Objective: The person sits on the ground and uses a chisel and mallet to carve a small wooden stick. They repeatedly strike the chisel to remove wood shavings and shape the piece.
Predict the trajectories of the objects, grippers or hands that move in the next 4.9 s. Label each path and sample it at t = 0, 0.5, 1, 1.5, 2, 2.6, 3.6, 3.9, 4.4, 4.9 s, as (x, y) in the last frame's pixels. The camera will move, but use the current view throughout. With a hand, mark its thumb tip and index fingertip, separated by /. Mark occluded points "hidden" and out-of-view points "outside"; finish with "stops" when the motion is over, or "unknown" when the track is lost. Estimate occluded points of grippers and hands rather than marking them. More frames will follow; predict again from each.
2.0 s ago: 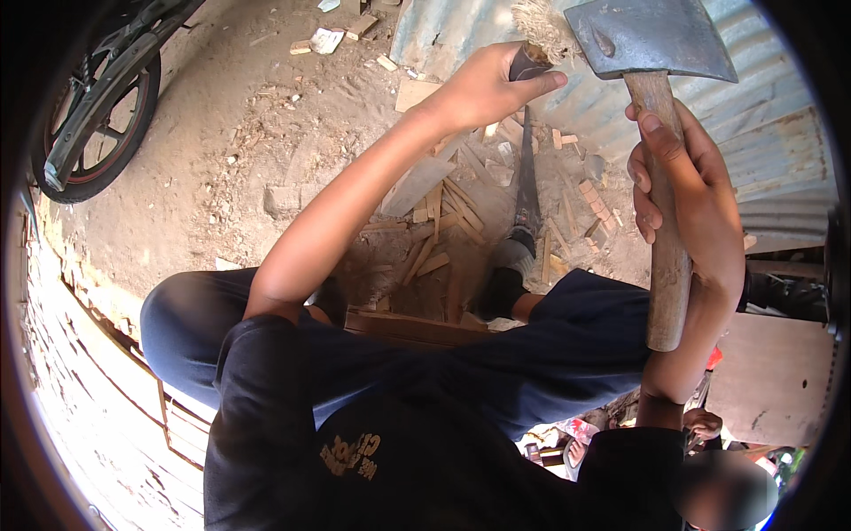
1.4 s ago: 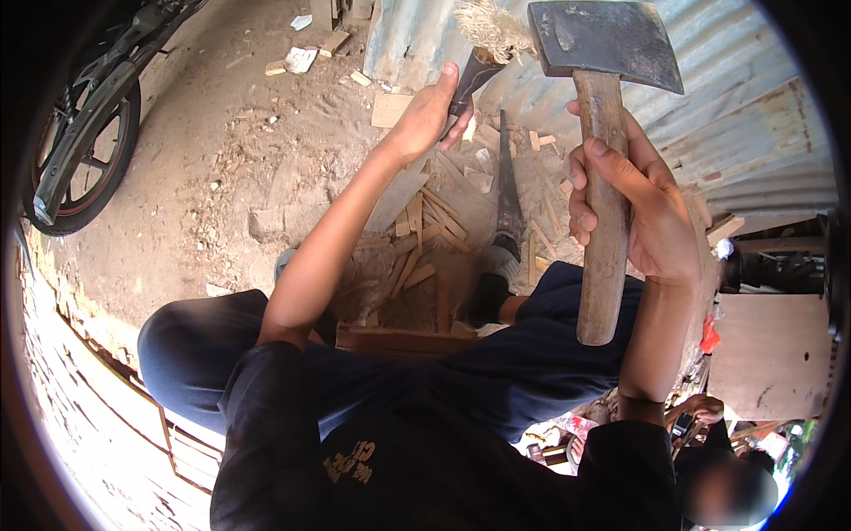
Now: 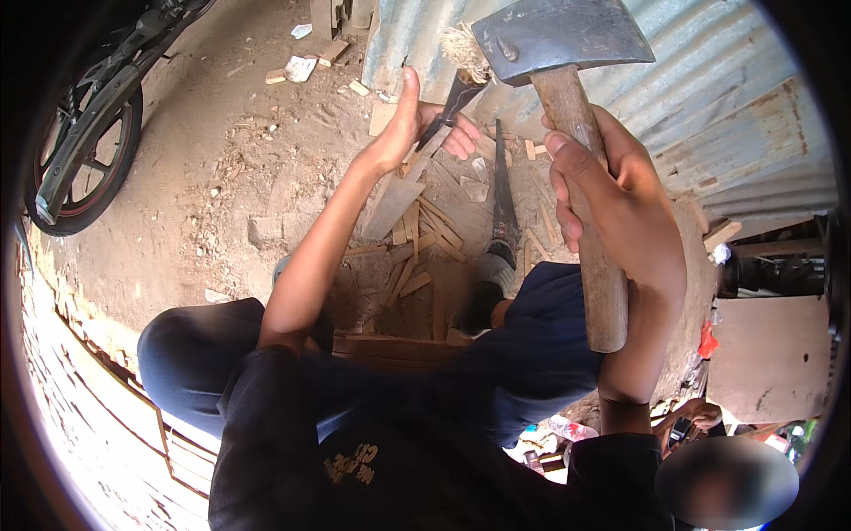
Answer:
hatchet with wooden handle: (572, 115) (567, 108) (800, 211) (695, 99) (556, 120) (698, 161) (626, 201) (624, 200) (614, 198) (516, 255)
chisel with frayed wooden handle: (461, 93) (456, 93) (451, 102) (447, 113) (436, 110) (421, 100) (439, 101) (417, 93) (422, 98) (422, 105)
wooden beam with narrow carved end: (398, 195) (398, 195) (398, 195) (398, 195) (398, 195) hidden (412, 186) (408, 187) (405, 184) (400, 184)
left hand: (406, 65)/(472, 134) (405, 68)/(470, 133) (430, 90)/(454, 146) (432, 90)/(467, 130) (392, 79)/(467, 124) (451, 107)/(434, 101) (430, 58)/(428, 125) (406, 43)/(408, 109) (409, 57)/(413, 103) (400, 67)/(435, 109)
right hand: (554, 139)/(545, 123) (570, 119)/(567, 108) unknown

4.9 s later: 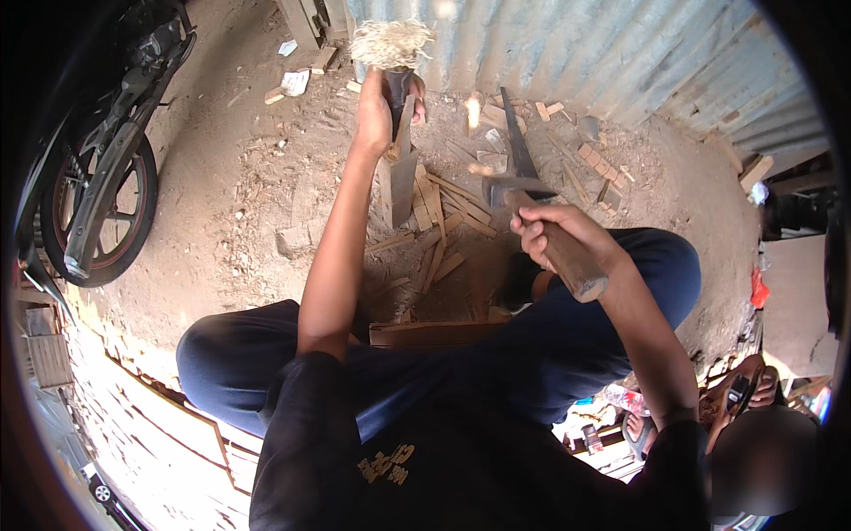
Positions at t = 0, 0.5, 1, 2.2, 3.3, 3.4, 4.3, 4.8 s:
hatchet with wooden handle: (532, 219) (491, 324) (501, 289) (664, 4) (541, 130) (533, 177) (483, 276) (483, 276)
chisel with frayed wooden handle: (395, 88) (381, 82) (350, 96) (350, 96) (350, 96) (350, 96) (350, 96) (385, 101)
left hand: (366, 59)/(417, 89) (414, 126)/(409, 101) (429, 168)/(419, 156) (431, 175)/(422, 163) (419, 170)/(411, 159) (416, 168)/(408, 160) (423, 171)/(415, 160) (424, 169)/(414, 157)
right hand: (524, 213)/(518, 221) (481, 327)/(483, 330) (501, 306)/(503, 306) (634, 63)/(638, 73) (549, 170)/(560, 182) (537, 205)/(547, 214) (418, 80)/(470, 44) (404, 76)/(437, 71)

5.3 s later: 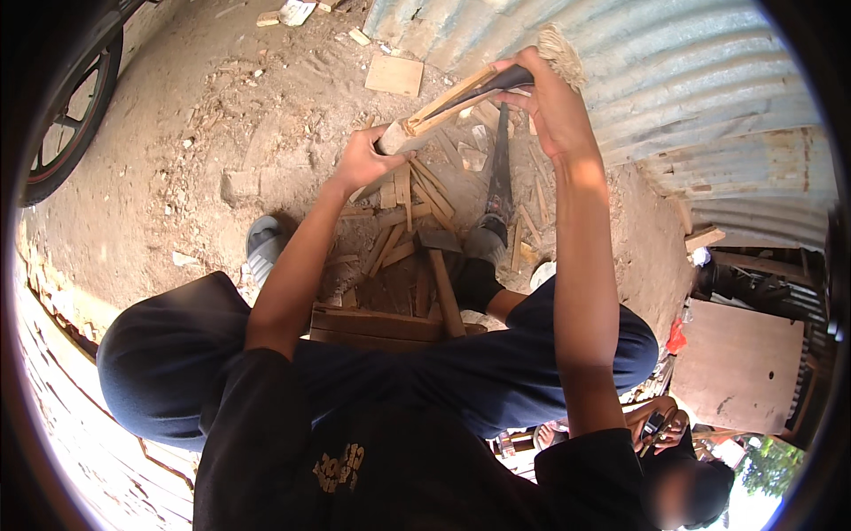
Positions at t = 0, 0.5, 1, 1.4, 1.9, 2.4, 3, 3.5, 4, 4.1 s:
hatchet with wooden handle: (441, 275) (441, 275) (441, 275) (439, 268) (509, 197) (594, 102) hidden (563, 195) (443, 263) (443, 265)
chisel with frayed wooden handle: (509, 80) (497, 66) (488, 60) (465, 39) stops
wooden beam with narrow carved end: (395, 138) (392, 137) (390, 135) (386, 127) (391, 126) (396, 126) (395, 131) (365, 119) (382, 129) (383, 130)
left hand: (412, 154)/(407, 136) (409, 156)/(400, 141) (410, 152)/(400, 138) (398, 142)/(394, 130) (401, 146)/(397, 132) (402, 146)/(399, 130) (400, 151)/(400, 135) (371, 131)/(369, 112) (387, 128)/(377, 106) (389, 127)/(378, 107)
right hand: (518, 49)/(496, 58) (464, 70)/(477, 67) (455, 77)/(471, 62) (424, 284)/(433, 296) (492, 213)/(488, 211) (556, 146)/(559, 145) unknown

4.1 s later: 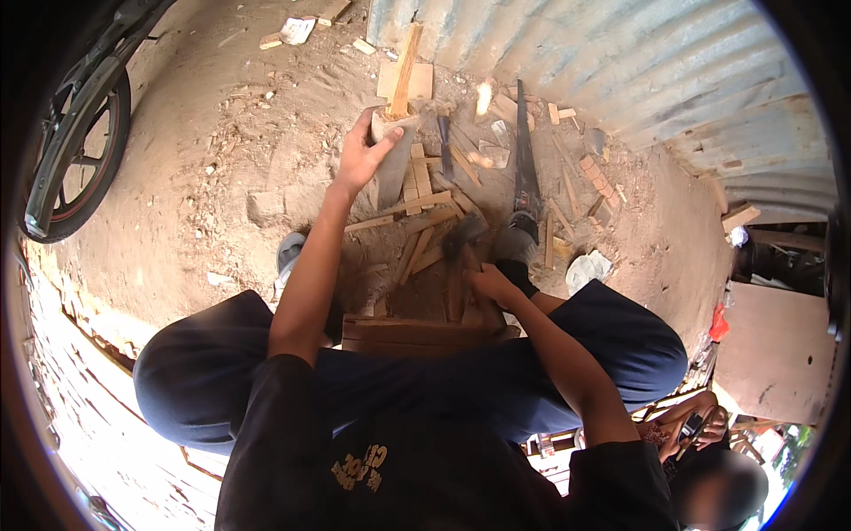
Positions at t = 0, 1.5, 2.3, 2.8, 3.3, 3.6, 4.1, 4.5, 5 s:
chisel with frayed wooden handle: (443, 130) (443, 130) (448, 127) (441, 132) (442, 144) (489, 70) (450, 108) (517, 45) outside
wooden beam with narrow carved end: (395, 134) (404, 146) (379, 151) (374, 149) (392, 157) (400, 152) (405, 151) (408, 153) (406, 159)
left hand: (400, 131)/(388, 112) (391, 126)/(389, 121) (347, 131)/(358, 125) (353, 152)/(348, 132) (374, 132)/(380, 129) (406, 139)/(396, 134) (412, 139)/(405, 129) (407, 140)/(397, 138) (380, 122)/(400, 136)
right hand: (464, 272)/(470, 274) (455, 274)/(474, 281) (432, 166)/(448, 163) (429, 155)/(445, 153) (433, 153)/(432, 165) (495, 85)/(472, 97) (468, 125)/(481, 134) (514, 52)/(493, 82) outside

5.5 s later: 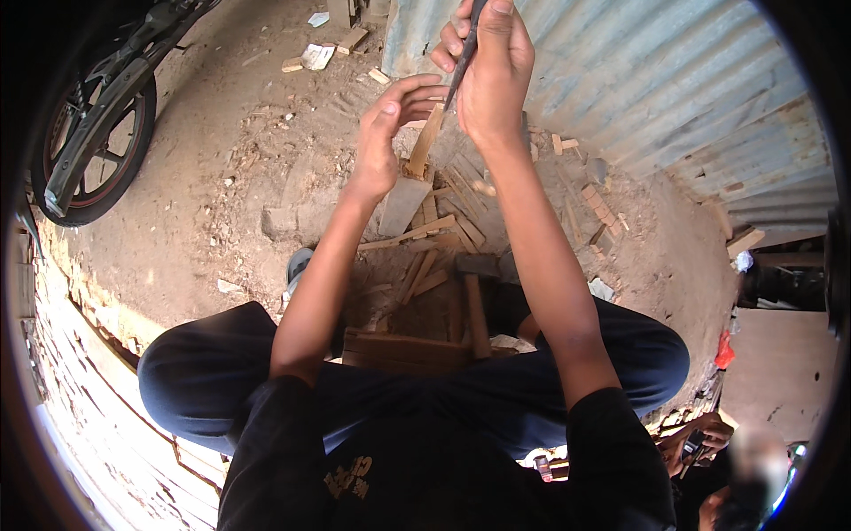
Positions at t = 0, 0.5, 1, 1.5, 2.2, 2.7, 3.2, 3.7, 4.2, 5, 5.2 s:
hatchet with wooden handle: (475, 297) (475, 297) (475, 297) (475, 297) (475, 297) (472, 298) (541, 175) hidden hidden hidden hidden
chisel with frayed wooden handle: (476, 13) (461, 31) (456, 33) (462, 19) outside outside outside outside outside (492, 2) outside
left hand: (387, 97)/(432, 84) (403, 80)/(458, 90) (431, 90)/(452, 108) (424, 81)/(450, 75) (449, 89)/(445, 68) (458, 84)/(455, 92) (459, 83)/(452, 88) (464, 89)/(461, 93) (464, 90)/(460, 89) (463, 79)/(471, 90) (521, 36)/outside
right hand: outside/(459, 17) outside/(432, 16) outside/(426, 19) outside/(412, 20) (444, 12)/(417, 26) (453, 290)/(468, 300) (519, 180)/(518, 181) outside unknown

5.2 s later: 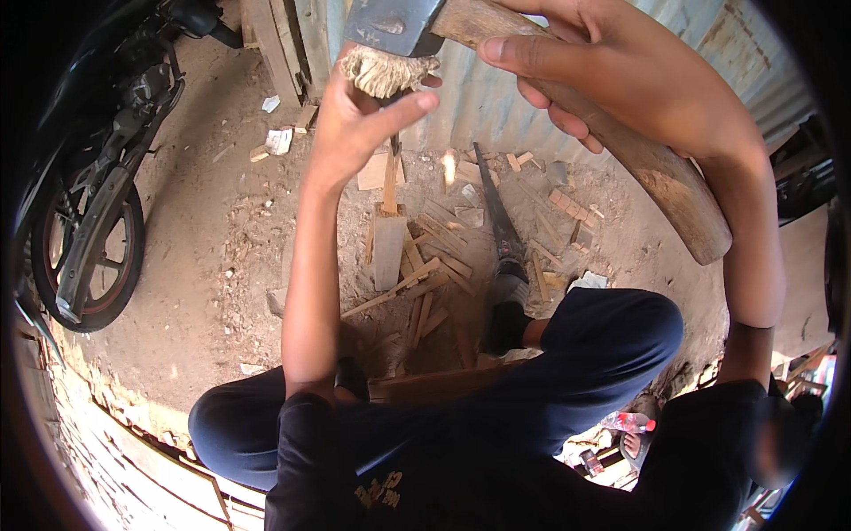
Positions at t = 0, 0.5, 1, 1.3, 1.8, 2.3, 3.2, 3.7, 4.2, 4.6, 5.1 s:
hatchet with wooden handle: (539, 53) (666, 53) (661, 89) (614, 111) (601, 171) (628, 176) (602, 180) (564, 189) (695, 57) (490, 130) (481, 201)
chisel with frayed wooden handle: (391, 104) (388, 94) (382, 106) (404, 117) (385, 127) (375, 130) (368, 151) (384, 143) stops
left hand: (428, 104)/(412, 67) (434, 46)/(418, 37) (418, 55)/(411, 55) (443, 67)/(423, 59) (419, 78)/(407, 75) (397, 84)/(387, 86) (391, 121)/(374, 109) (407, 242)/(377, 220) (413, 237)/(380, 219) (413, 242)/(375, 219) (407, 239)/(377, 224)
right hand: (488, 49)/(451, 41) outside outside (538, 19)/(522, 18) (530, 97)/(509, 114) (570, 107)/(552, 124) (519, 136)/(483, 121) (496, 146)/(483, 127) (654, 41)/(614, 15) (533, 119)/(509, 115) (511, 190)/(503, 187)

